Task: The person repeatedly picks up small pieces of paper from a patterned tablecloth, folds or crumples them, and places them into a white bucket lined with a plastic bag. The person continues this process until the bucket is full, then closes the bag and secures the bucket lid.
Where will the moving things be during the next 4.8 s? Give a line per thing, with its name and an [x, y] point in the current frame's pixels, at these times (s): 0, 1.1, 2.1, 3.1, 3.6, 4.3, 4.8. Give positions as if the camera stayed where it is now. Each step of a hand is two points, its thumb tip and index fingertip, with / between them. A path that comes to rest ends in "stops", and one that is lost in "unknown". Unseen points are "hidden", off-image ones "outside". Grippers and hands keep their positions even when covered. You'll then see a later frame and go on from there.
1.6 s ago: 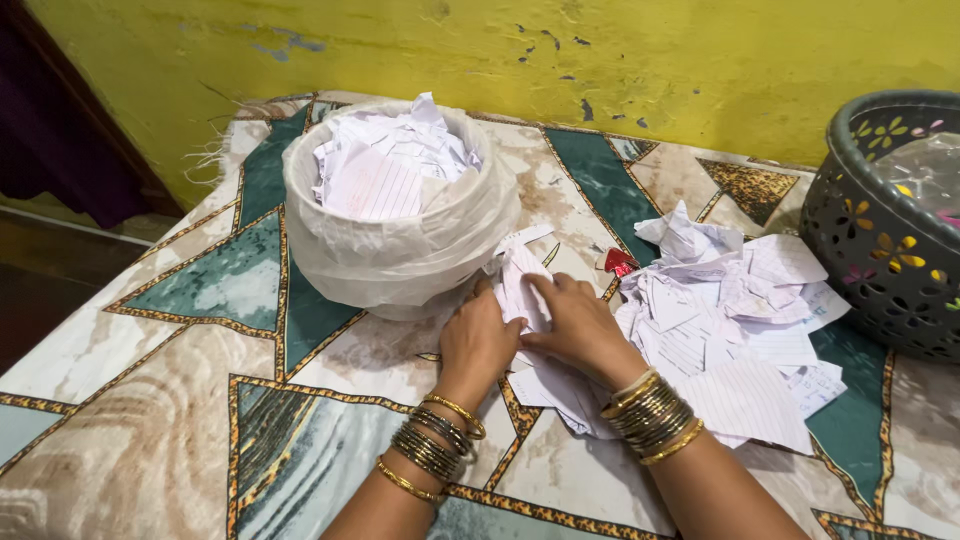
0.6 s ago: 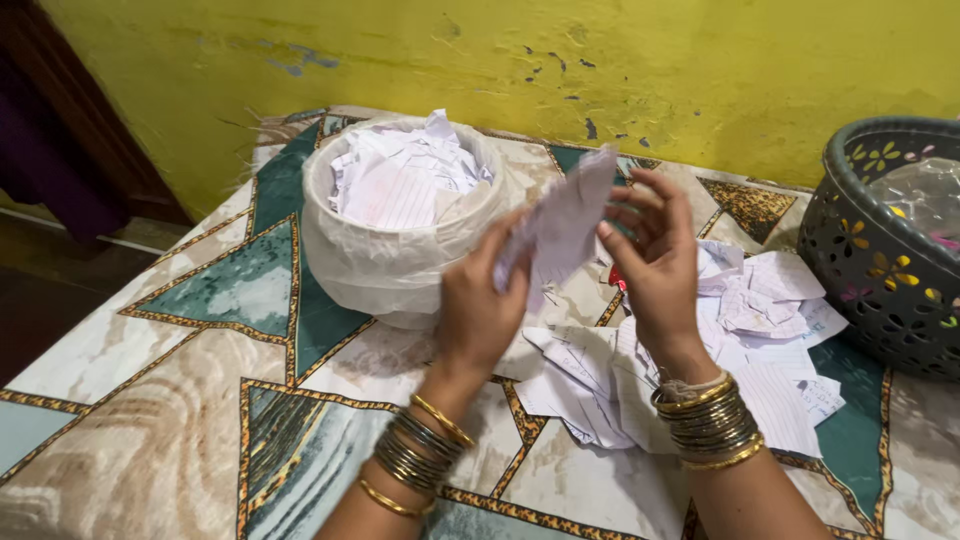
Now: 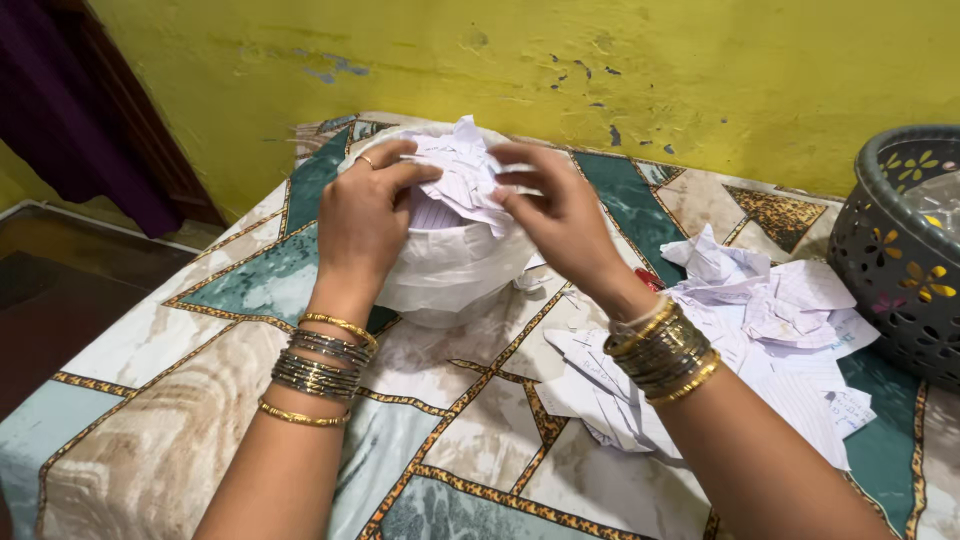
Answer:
bunch of lined paper scraps: [462, 180] [441, 210] [423, 172] stops
small white paper strip: hidden hidden [564, 258] [564, 258] [605, 282] [602, 265] hidden
small red wrapper: [646, 279] [646, 279] [646, 279] hidden hidden [647, 242] [495, 164]
left hand: [409, 186]/[436, 168] [413, 225]/[404, 193] [411, 198]/[402, 180] [547, 288]/[554, 286] [579, 327]/[573, 311] [596, 273]/[596, 267] [449, 193]/[447, 183]
right hand: [495, 193]/[492, 152] [462, 228]/[446, 185] [566, 195]/[552, 190] [606, 297]/[604, 280] [625, 289]/[631, 277] [636, 245]/[637, 232] [487, 176]/[479, 154]

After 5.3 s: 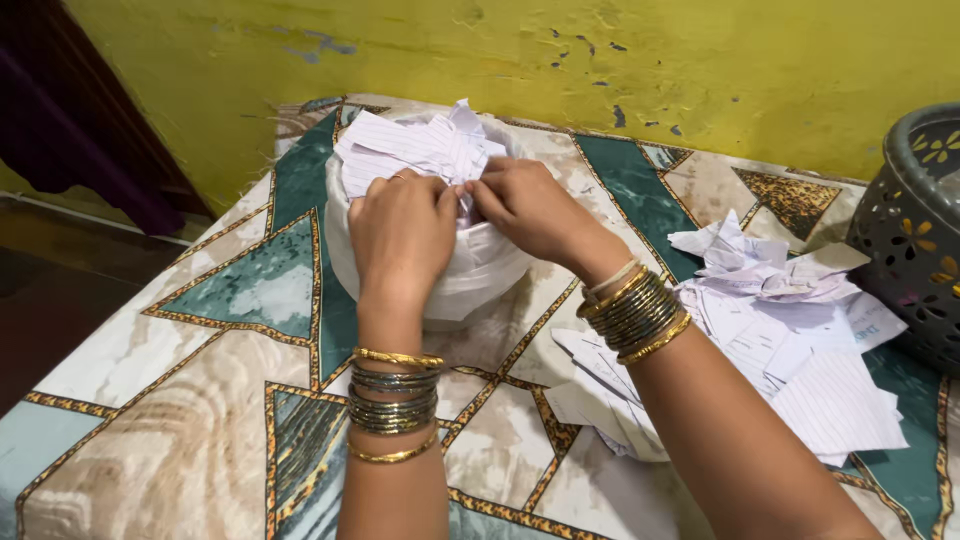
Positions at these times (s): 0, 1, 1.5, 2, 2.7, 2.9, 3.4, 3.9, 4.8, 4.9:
translucent white plastic bag: [465, 258] [465, 258] [447, 259] [445, 242] [454, 259] [452, 257] [450, 251] [438, 240] [459, 230] [459, 230]
small red wrapper: [497, 172] [501, 197] stops
left hand: [457, 188]/[440, 201] [330, 178]/[297, 166] [327, 194]/[330, 206] [296, 153]/[305, 168] [371, 152]/[345, 163] [353, 114]/[342, 117] [284, 145]/[288, 178] [238, 120]/[238, 128] [555, 279]/[563, 239] [619, 315]/[637, 299]
right hand: [470, 189]/[477, 209] [560, 211]/[552, 210] [541, 170]/[538, 182] [574, 113]/[578, 133] [519, 133]/[518, 137] [525, 105]/[527, 110] [549, 110]/[555, 113] [559, 131]/[583, 102] [676, 191]/[663, 191] [676, 243]/[668, 235]

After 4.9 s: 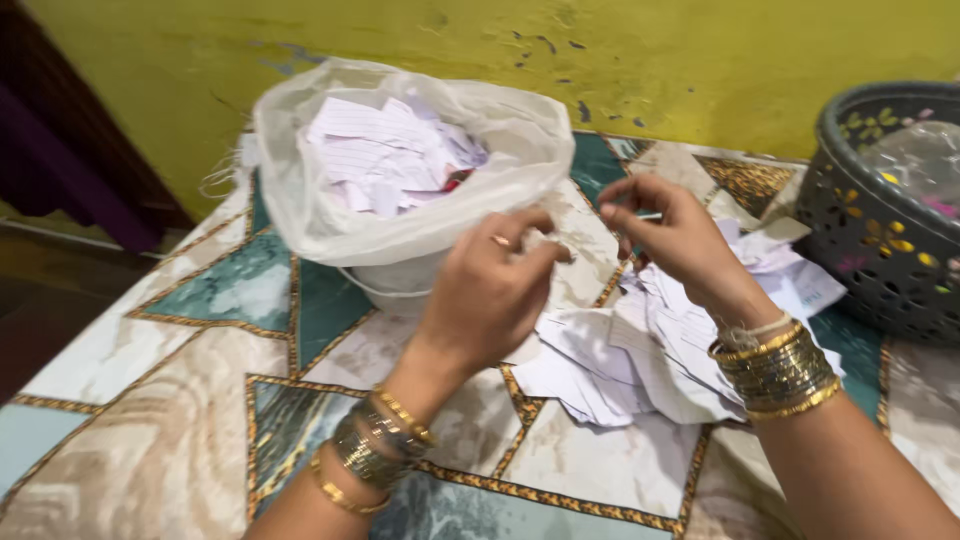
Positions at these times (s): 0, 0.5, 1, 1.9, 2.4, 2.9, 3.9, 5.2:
folded white paper piece: hidden [712, 335] [708, 327] [682, 176] [398, 149] [399, 170] hidden [449, 168]
left hand: [547, 273]/[560, 257] [690, 367]/[700, 326] [680, 370]/[680, 316] [629, 186]/[642, 141] [372, 198]/[388, 163] [403, 205]/[394, 203] [496, 162]/[477, 119] [644, 293]/[621, 244]
right hand: [603, 212]/[599, 207] [725, 317]/[716, 288] [732, 362]/[700, 296] [722, 153]/[734, 131] [426, 124]/[402, 94] [443, 200]/[426, 181] [521, 163]/[515, 155] [644, 260]/[654, 240]

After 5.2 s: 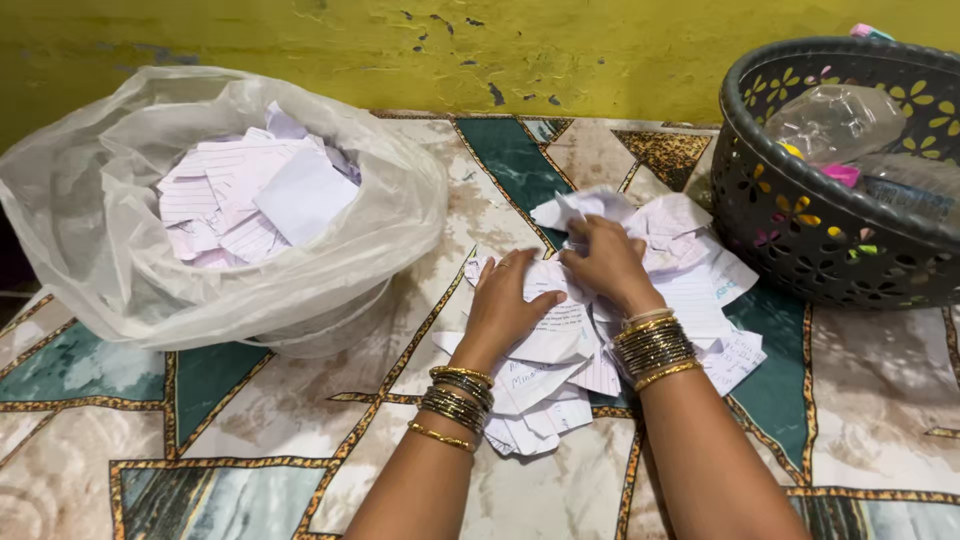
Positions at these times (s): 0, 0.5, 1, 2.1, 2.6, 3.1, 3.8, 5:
crumpled white paper: [588, 212] [507, 190] [296, 79] [278, 201] [279, 202] [280, 203] [280, 203] hidden
paper piece with black writing: [558, 312] [558, 312] [558, 312] [558, 312] [558, 312] [534, 323] [556, 260] [207, 201]
left hand: [564, 298]/[535, 246] [529, 203]/[485, 143] [267, 123]/[211, 84] [258, 217]/[258, 215] [294, 170]/[283, 141] [518, 300]/[523, 258] [533, 298]/[535, 196] [179, 240]/[160, 191]
right hand: [563, 258]/[574, 234] [524, 218]/[544, 157] [455, 216]/[500, 119] [285, 221]/[335, 238] [327, 228]/[320, 203] [543, 297]/[530, 260] [564, 251]/[565, 217] [282, 244]/[271, 236]

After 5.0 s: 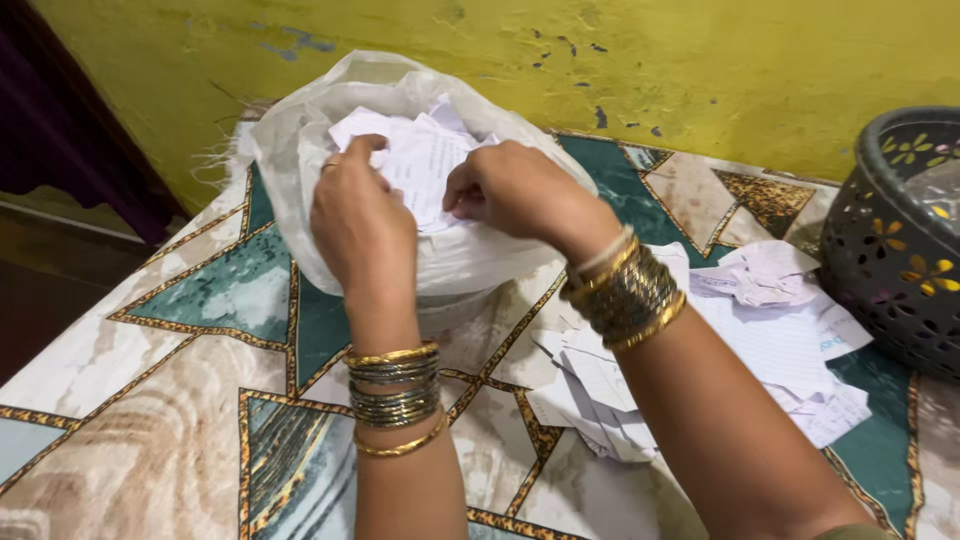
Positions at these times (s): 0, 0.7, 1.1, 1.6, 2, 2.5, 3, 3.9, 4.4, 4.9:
paper piece with black writing: [425, 168] [443, 156] [442, 171] [442, 171] [442, 171] [442, 171] hidden hidden hidden hidden
paper scrap with blue writing: hidden hidden [650, 275] [658, 281] [660, 249] [687, 187] [460, 155] [429, 188] [469, 185] [469, 185]
torn white notebook sheet: [600, 364] [600, 364] [600, 364] [600, 364] [600, 364] [600, 364] [600, 364] [600, 364] [600, 364] [643, 353]
left hand: [384, 197]/[380, 154] [444, 177]/[433, 135] [546, 197]/[537, 153] [636, 312]/[642, 277] [628, 301]/[639, 244] [612, 206]/[650, 86] [429, 183]/[391, 120] [408, 211]/[395, 189] [566, 205]/[552, 167] [623, 344]/[613, 292]
right hand: [463, 217]/[454, 208] [466, 211]/[466, 202] [581, 216]/[576, 200] [651, 306]/[641, 266] [679, 251]/[667, 231] [759, 180]/[757, 132] [476, 199]/[448, 160] [470, 215]/[464, 210] [605, 233]/[595, 210] [642, 308]/[628, 272]

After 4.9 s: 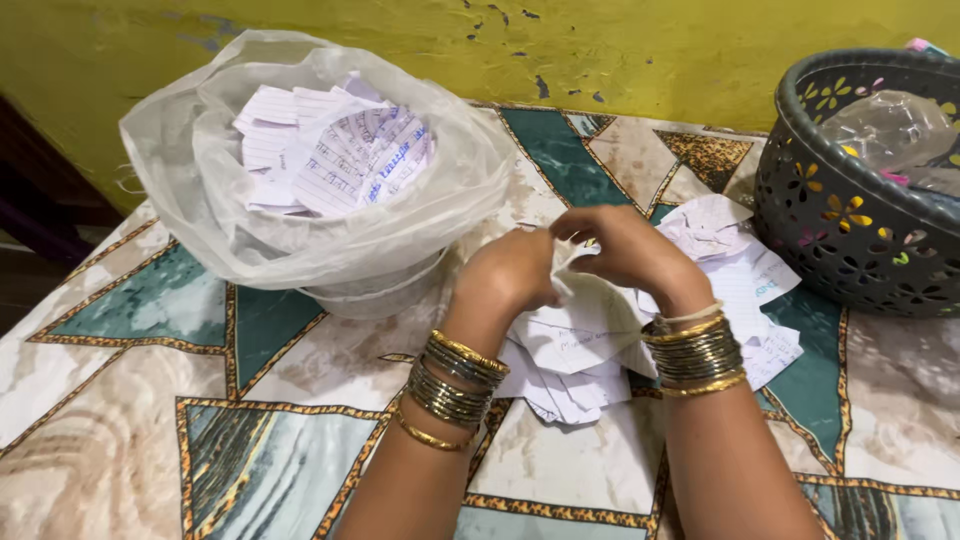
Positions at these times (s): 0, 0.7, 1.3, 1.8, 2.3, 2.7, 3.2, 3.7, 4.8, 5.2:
white plastic bucket: [353, 225] [353, 225] [353, 225] [353, 225] [353, 225] [353, 225] [341, 207] [392, 166] [395, 174] [395, 174]
translucent white plastic bag: [318, 218] [318, 218] [318, 218] [318, 218] [318, 218] [318, 218] [310, 183] [386, 141] [389, 148] [389, 148]
torn white notebook sheet: [578, 312] [593, 274] [350, 96] [307, 156] [307, 156] [294, 147] [298, 117] [374, 85] [355, 92] [355, 92]
creased white paper scraps: hidden hidden hidden hidden hidden hidden [603, 303] [603, 303] [572, 247] [482, 180]
left hand: [558, 306]/[545, 256] [567, 278]/[566, 234] [326, 123]/[354, 94] [333, 206]/[336, 179] [312, 213]/[343, 201] [357, 208]/[357, 184] [408, 209]/[425, 171] [453, 199]/[452, 156] [542, 240]/[542, 193] [460, 118]/[447, 70]
right hand: [574, 269]/[557, 234] [607, 222]/[595, 211] [431, 142]/[414, 126] [394, 193]/[383, 202] [393, 200]/[386, 205] [383, 177]/[367, 176] [531, 200]/[520, 189] [570, 248]/[565, 234] [572, 202]/[567, 197] [613, 129]/[587, 129]

